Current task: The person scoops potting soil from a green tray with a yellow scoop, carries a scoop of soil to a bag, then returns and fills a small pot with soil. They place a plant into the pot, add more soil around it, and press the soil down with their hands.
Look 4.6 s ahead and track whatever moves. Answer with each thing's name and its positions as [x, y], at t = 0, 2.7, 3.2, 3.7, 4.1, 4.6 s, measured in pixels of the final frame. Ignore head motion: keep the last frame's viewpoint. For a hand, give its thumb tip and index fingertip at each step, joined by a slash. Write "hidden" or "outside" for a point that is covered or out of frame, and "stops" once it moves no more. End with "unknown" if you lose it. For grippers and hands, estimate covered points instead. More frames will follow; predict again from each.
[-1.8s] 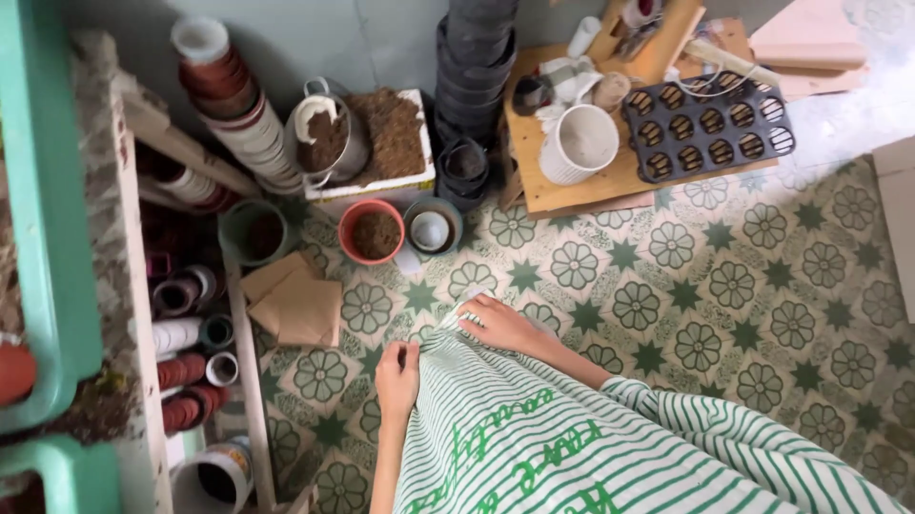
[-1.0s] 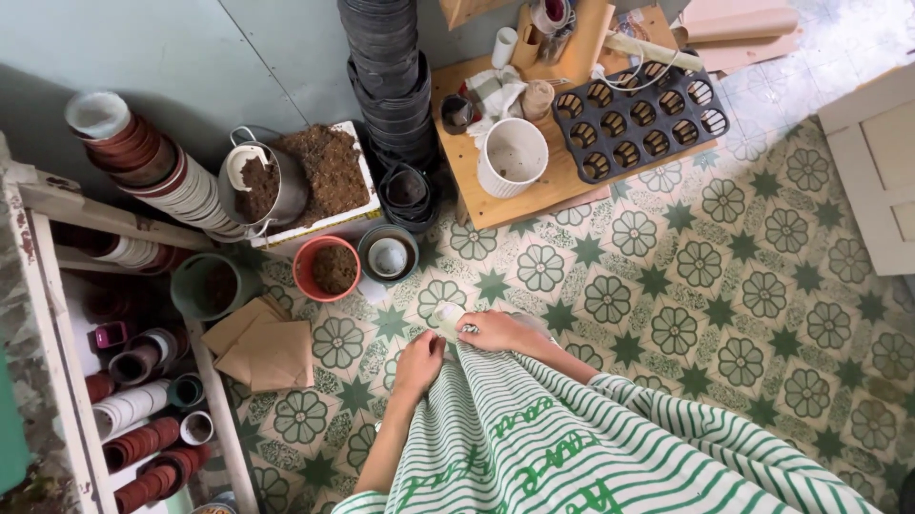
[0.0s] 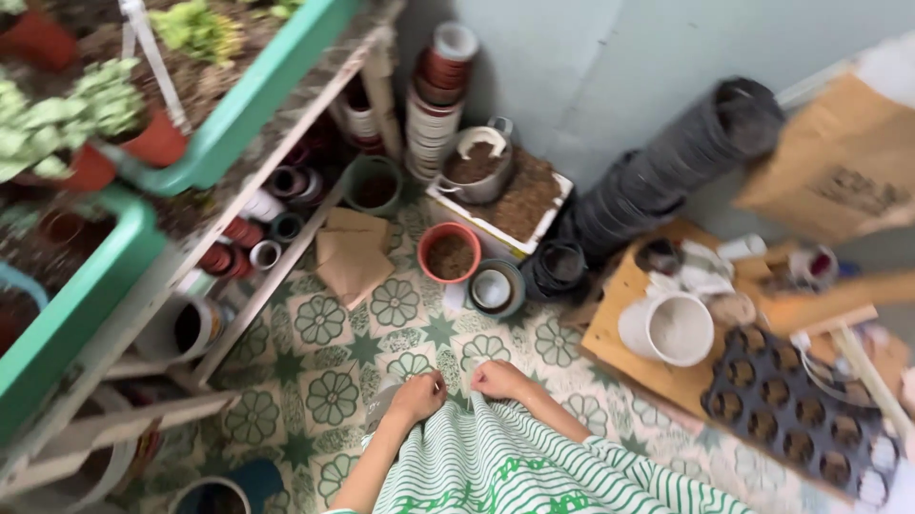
right hand: [468, 386]/[468, 384] [518, 491]/[528, 444] [504, 475]/[517, 432] [445, 440]/[466, 397] [247, 426]/[286, 379] [95, 329]/[101, 325]

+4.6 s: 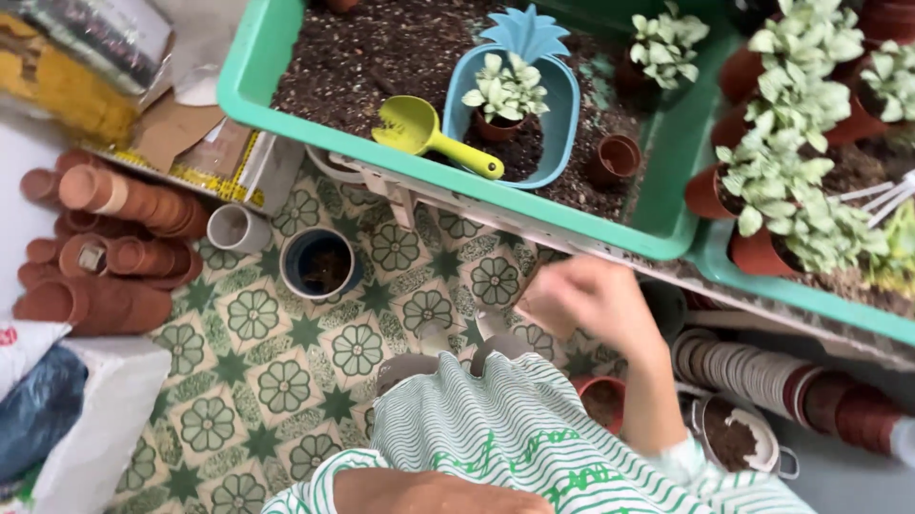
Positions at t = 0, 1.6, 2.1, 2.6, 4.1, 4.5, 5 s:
yellow plastic scoop: [432, 138] [350, 107] [408, 65] [441, 38] [648, 197] [616, 213] [566, 186]
blue pineapple-shaped dish with potted plant: [512, 111] [512, 111] [512, 111] [512, 111] [538, 83] [552, 78] [551, 80]
right hand: [548, 285]/[546, 278] [392, 131]/[404, 116] [463, 95]/[474, 74] [502, 77]/[508, 44] [658, 275]/[678, 265] [639, 278]/[660, 265] [596, 234]/[611, 219]

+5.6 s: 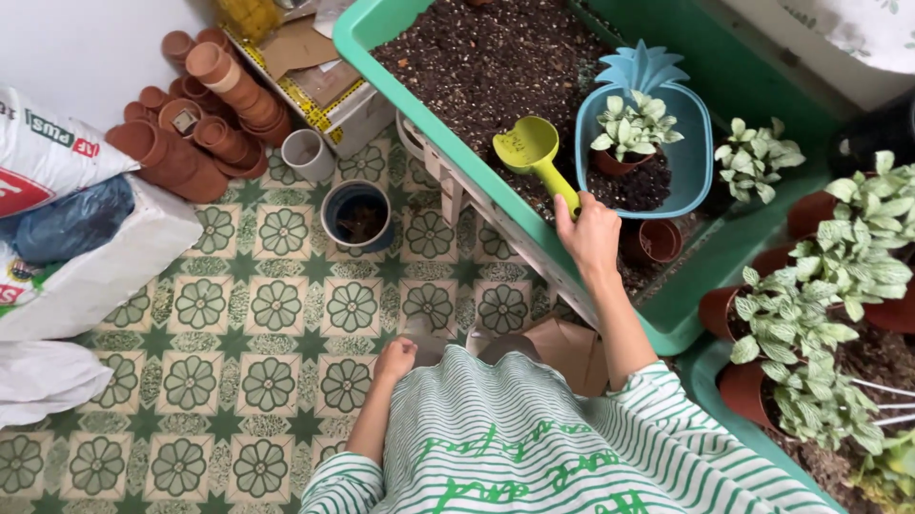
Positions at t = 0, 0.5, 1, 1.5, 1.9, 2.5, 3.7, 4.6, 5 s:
yellow plastic scoop: [540, 161] [550, 157] [532, 145] [520, 139] [517, 141] [513, 131] [482, 101] [489, 93] [490, 64]
left hand: [421, 337]/[415, 333] [421, 339]/[417, 338] [414, 341]/[413, 343] [409, 342]/[412, 342] [409, 338]/[411, 335] [404, 336]/[405, 328] [386, 333]/[389, 317] [381, 341]/[378, 331] [384, 357]/[382, 353]
right hand: [558, 198]/[576, 200] [569, 184]/[588, 188] [549, 177]/[567, 185] [533, 169]/[552, 176] [531, 173]/[549, 181] [526, 163]/[542, 169] [489, 130]/[506, 135] [498, 136]/[525, 134] [509, 116]/[533, 116]

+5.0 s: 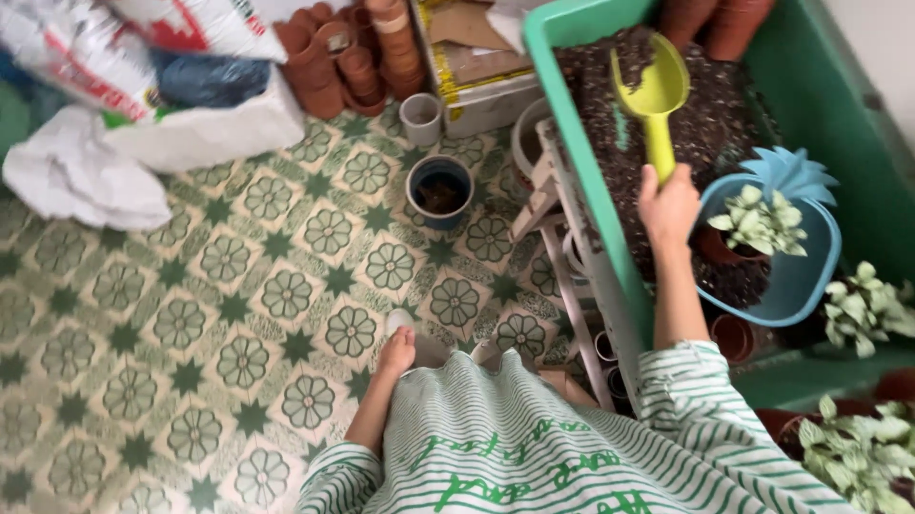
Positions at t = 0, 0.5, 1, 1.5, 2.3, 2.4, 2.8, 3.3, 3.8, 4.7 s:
yellow plastic scoop: [655, 109] [452, 72] [129, 200] outside outside outside outside outside outside outside
left hand: [416, 320]/[414, 315] [360, 343]/[362, 342] [285, 444]/[293, 441] [210, 463]/[221, 460] outside outside outside unknown
right hand: [647, 162]/[669, 173] [483, 133]/[506, 127] [204, 224]/[210, 202] outside outside outside outside outside outside outside

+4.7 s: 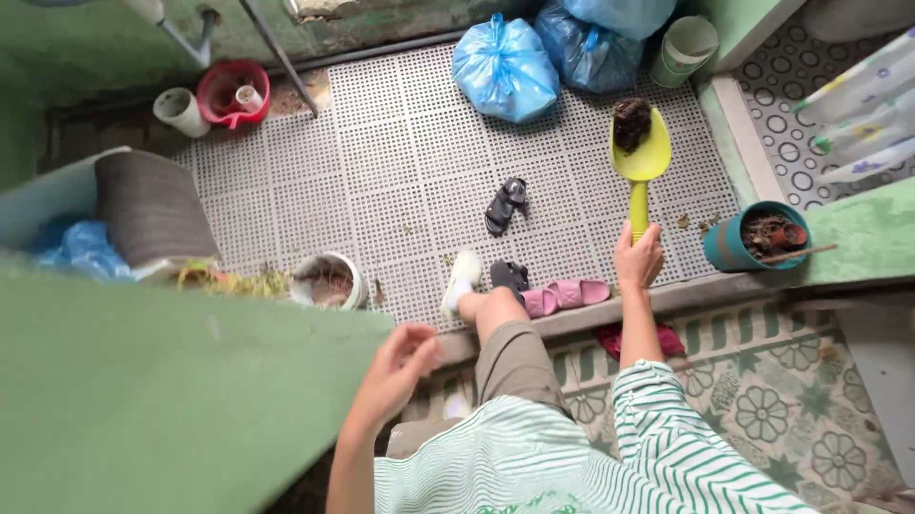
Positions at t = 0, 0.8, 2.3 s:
yellow plastic scoop: [640, 171] [637, 136] [589, 178]
left hand: [432, 346]/[434, 338] [410, 107]/[406, 108] [479, 63]/[474, 52]
right hand: [626, 221]/[645, 227] [605, 163]/[621, 172] [564, 203]/[576, 207]

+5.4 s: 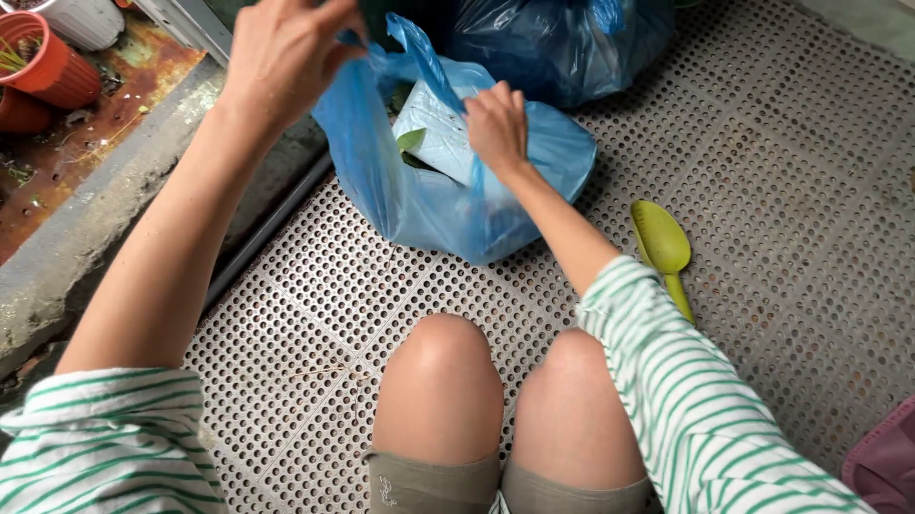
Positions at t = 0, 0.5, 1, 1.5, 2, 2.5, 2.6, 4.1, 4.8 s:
light blue plastic trash bag: [455, 160] [462, 171] [470, 172] [468, 174] [463, 175] [459, 173] [459, 173] [447, 187] [463, 173]
right hand: [463, 105]/[461, 95] [451, 122]/[444, 121] [484, 96]/[490, 95] [481, 118]/[482, 79] [496, 110]/[487, 108] [465, 137]/[472, 107] [468, 134]/[472, 106] [540, 272]/[549, 280] [664, 316]/[673, 314]

